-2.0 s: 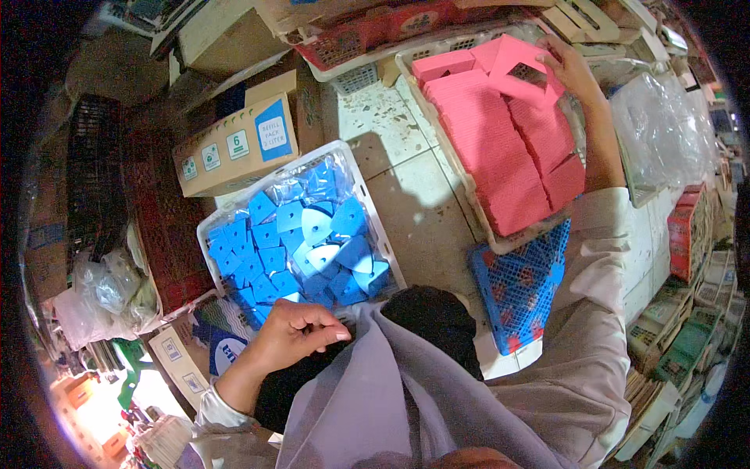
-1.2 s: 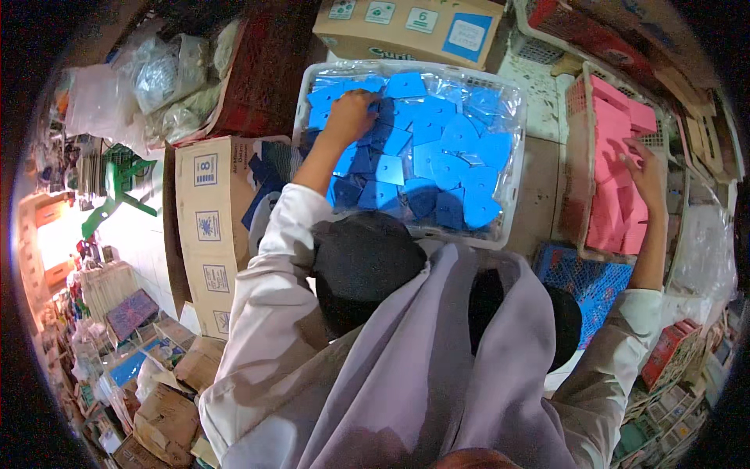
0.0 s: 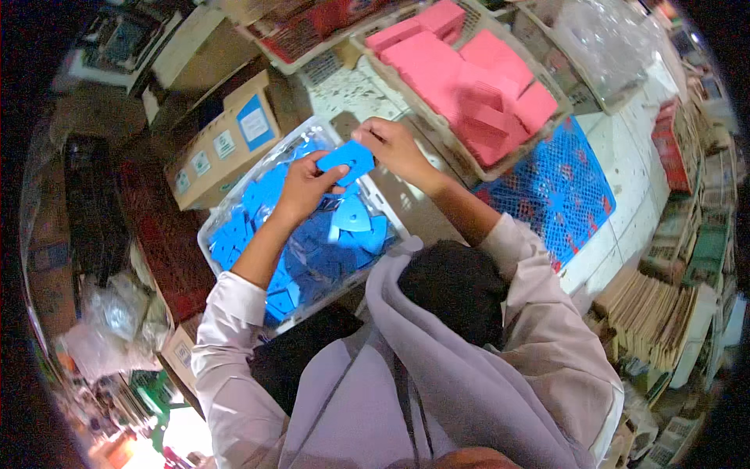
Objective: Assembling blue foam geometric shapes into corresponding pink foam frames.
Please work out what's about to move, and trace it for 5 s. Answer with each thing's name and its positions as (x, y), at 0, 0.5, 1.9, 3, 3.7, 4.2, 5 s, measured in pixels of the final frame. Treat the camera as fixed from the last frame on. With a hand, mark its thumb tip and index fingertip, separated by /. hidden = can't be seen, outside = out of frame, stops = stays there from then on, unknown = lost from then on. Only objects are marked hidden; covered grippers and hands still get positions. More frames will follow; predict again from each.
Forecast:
pink foam frame: (489, 124) (489, 124) (460, 137) (497, 168) (510, 207) stops
pink foam frame: (486, 94) (486, 94) (486, 94) (486, 94) (486, 94) (486, 94) (345, 172)
blue foam trapezoid: (346, 163) (519, 121) (463, 135) (496, 169) (509, 207) stops
left hand: (346, 167)/(344, 158) (458, 90)/(447, 82) (433, 138)/(439, 132) (477, 176)/(477, 171) (459, 167)/(459, 153) (454, 157)/(447, 150) (331, 205)/(340, 196)
right hand: (355, 139)/(356, 136) (516, 133)/(515, 116) (475, 134)/(458, 116) (514, 183)/(514, 165) (517, 222)/(520, 217) (498, 122)/(508, 109) (382, 196)/(357, 178)

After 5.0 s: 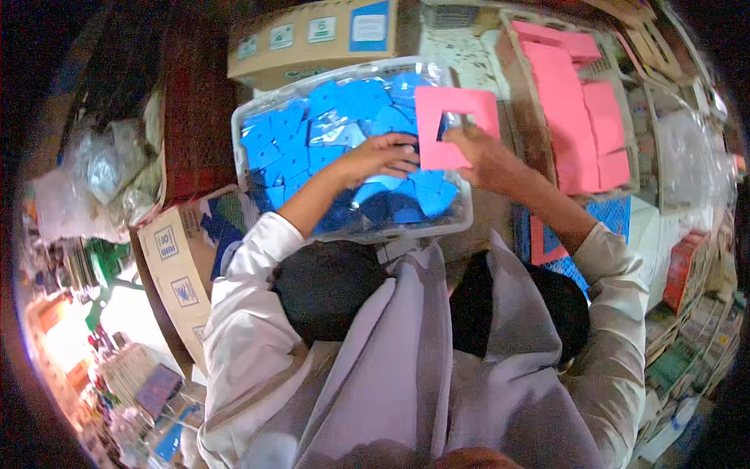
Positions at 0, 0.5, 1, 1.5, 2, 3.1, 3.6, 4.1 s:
pink foam frame: (457, 128) (421, 143) (420, 138) (419, 137) (422, 142) (518, 165) (502, 164) (475, 156)
blue foam trapezoid: hidden (357, 98) (388, 75) (431, 133) (426, 140) (501, 158) (485, 157) (463, 157)
left hand: (412, 149)/(419, 144) (421, 166)/(409, 146) (419, 148)/(396, 140) (400, 145)/(400, 139) (402, 144)/(402, 139) (474, 159)/(476, 150) (457, 152)/(463, 148) (439, 142)/(440, 131)
right hand: (465, 168)/(452, 138) (364, 97)/(354, 83) (394, 70)/(392, 56) (445, 123)/(443, 117) (438, 134)/(441, 127) (522, 178)/(535, 162) (506, 168)/(514, 161) (470, 161)/(472, 155)

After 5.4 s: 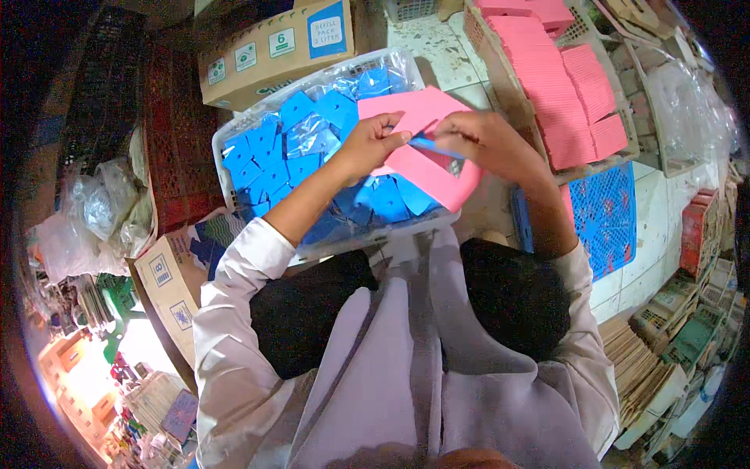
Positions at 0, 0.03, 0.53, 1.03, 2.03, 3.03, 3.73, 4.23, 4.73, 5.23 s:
pink foam frame: (432, 150) (433, 147) (425, 124) (373, 62) (425, 139) (426, 122) (615, 214) (580, 206) hidden hidden
pink foam frame: (381, 114) (381, 114) (381, 114) (381, 114) (381, 114) (381, 114) (381, 114) (381, 114) (401, 131) (394, 138)
blue foam trapezoid: (435, 145) (435, 141) (415, 129) (393, 145) (419, 144) (427, 120) (604, 212) (575, 206) hidden hidden
blue foam trapezoid: hidden hidden hidden hidden hidden hidden hidden hidden (334, 107) (298, 108)
left hand: (413, 138)/(410, 121) (410, 137)/(406, 119) (394, 119)/(396, 111) (339, 85)/(342, 77) (394, 143)/(400, 130) (401, 140)/(400, 121) (437, 143)/(435, 93) (409, 129)/(406, 93) (376, 139)/(352, 140) (393, 143)/(370, 139)
right hand: (445, 149)/(441, 141) (444, 149)/(437, 139) (430, 119)/(428, 112) (405, 154)/(390, 129) (406, 146)/(406, 131) (463, 113)/(469, 96) (606, 229)/(608, 223) (582, 222)/(584, 228) (505, 68)/(507, 59) (321, 95)/(312, 92)

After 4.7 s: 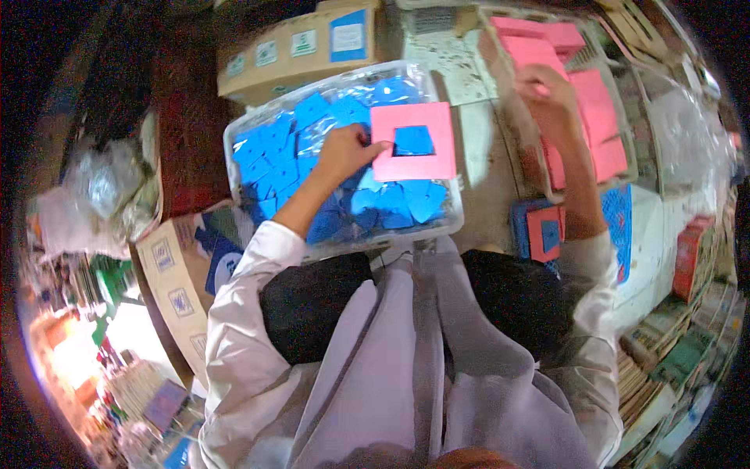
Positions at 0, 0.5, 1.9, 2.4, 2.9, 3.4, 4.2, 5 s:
pink foam frame: (412, 141) (423, 144) (416, 134) (432, 124) (619, 213) (595, 214) (601, 220) (601, 220)
pink foam frame: hidden hidden (411, 158) (411, 158) (411, 158) (411, 158) (416, 140) (414, 146)
blue foam trapezoid: (349, 111) (314, 108) (408, 133) (432, 125) (621, 215) (596, 215) (592, 221) (592, 221)
blue foam trapezoid: hidden hidden hidden hidden hidden hidden (344, 113) (412, 144)
left hand: (387, 146)/(363, 145) (403, 151)/(381, 146) (390, 144)/(390, 144) (403, 138)/(402, 130) (411, 132)/(410, 112) (360, 149)/(348, 154) (408, 164)/(396, 163) (396, 153)/(395, 153)
right hand: (517, 89)/(519, 80) (337, 99)/(328, 95) (418, 135)/(418, 128) (467, 143)/(464, 135) (617, 238)/(619, 233) (599, 235)/(598, 238) (352, 109)/(355, 101) (425, 145)/(430, 140)

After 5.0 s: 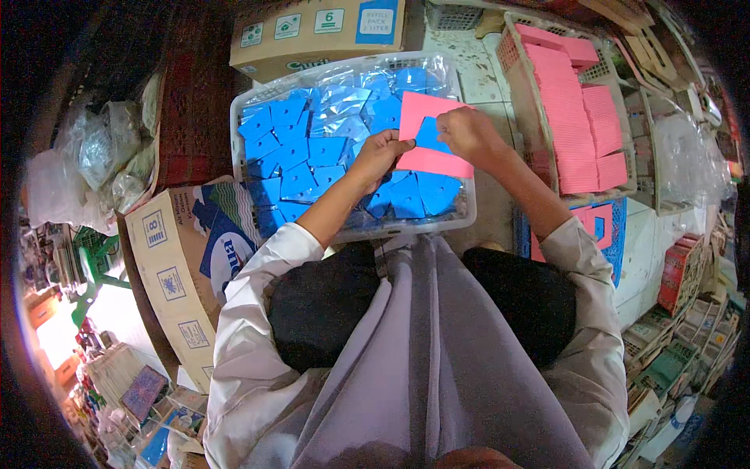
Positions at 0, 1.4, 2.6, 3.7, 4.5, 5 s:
pink foam frame: (435, 136) (628, 221) (617, 223) stops
pink foam frame: hidden hidden hidden hidden (490, 101) (425, 83)
stack of pink foam frames: (580, 50) (580, 50) (580, 50) (574, 59) (500, 103) (417, 91)
blue foam trapezoid: (431, 135) (623, 221) hidden hidden hidden hidden
left hand: (413, 143)/(411, 143) (415, 115)/(411, 92) (360, 114)/(355, 103) (337, 139)/(331, 127) (378, 124)/(381, 112) (394, 114)/(388, 108)
right hand: (444, 137)/(450, 133) (626, 237)/(632, 232) (614, 131)/(625, 118) (580, 69)/(574, 46) (517, 104)/(494, 61) (432, 63)/(421, 58)

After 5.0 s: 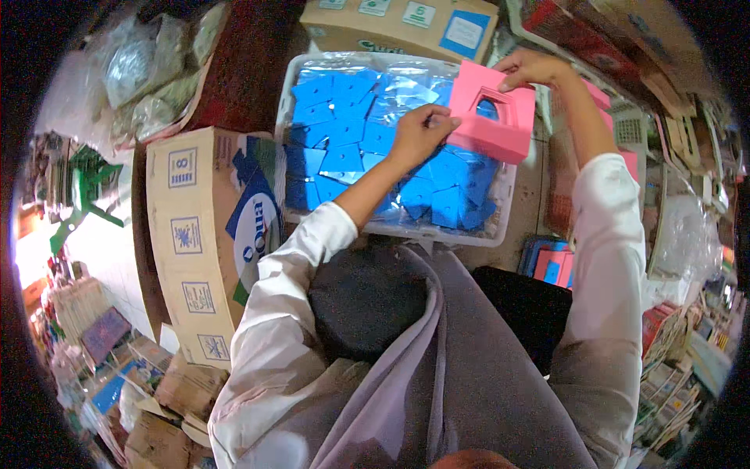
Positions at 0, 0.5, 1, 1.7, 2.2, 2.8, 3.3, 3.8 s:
pink foam frame: (492, 108) (495, 111) (489, 112) (466, 112) (466, 111) (472, 97) (595, 230) (528, 317)
stack of pink foam frames: (492, 116) (493, 116) (517, 136) stops
blue foam trapezoid: (354, 88) (350, 88) (449, 60) (465, 112) (468, 111) (477, 99) (600, 235) (530, 318)
left hand: (457, 127)/(450, 118) (460, 125)/(456, 114) (467, 111)/(445, 88) (438, 119)/(437, 108) (437, 115)/(434, 109) (443, 105)/(440, 94) (585, 221)/(597, 194) (550, 161)/(554, 138)
right hand: (505, 93)/(493, 83) (351, 91)/(356, 76) (454, 59)/(452, 35) (474, 115)/(482, 98) (472, 126)/(473, 106) (514, 110)/(524, 101) (584, 252)/(585, 246) (527, 333)/(529, 329)

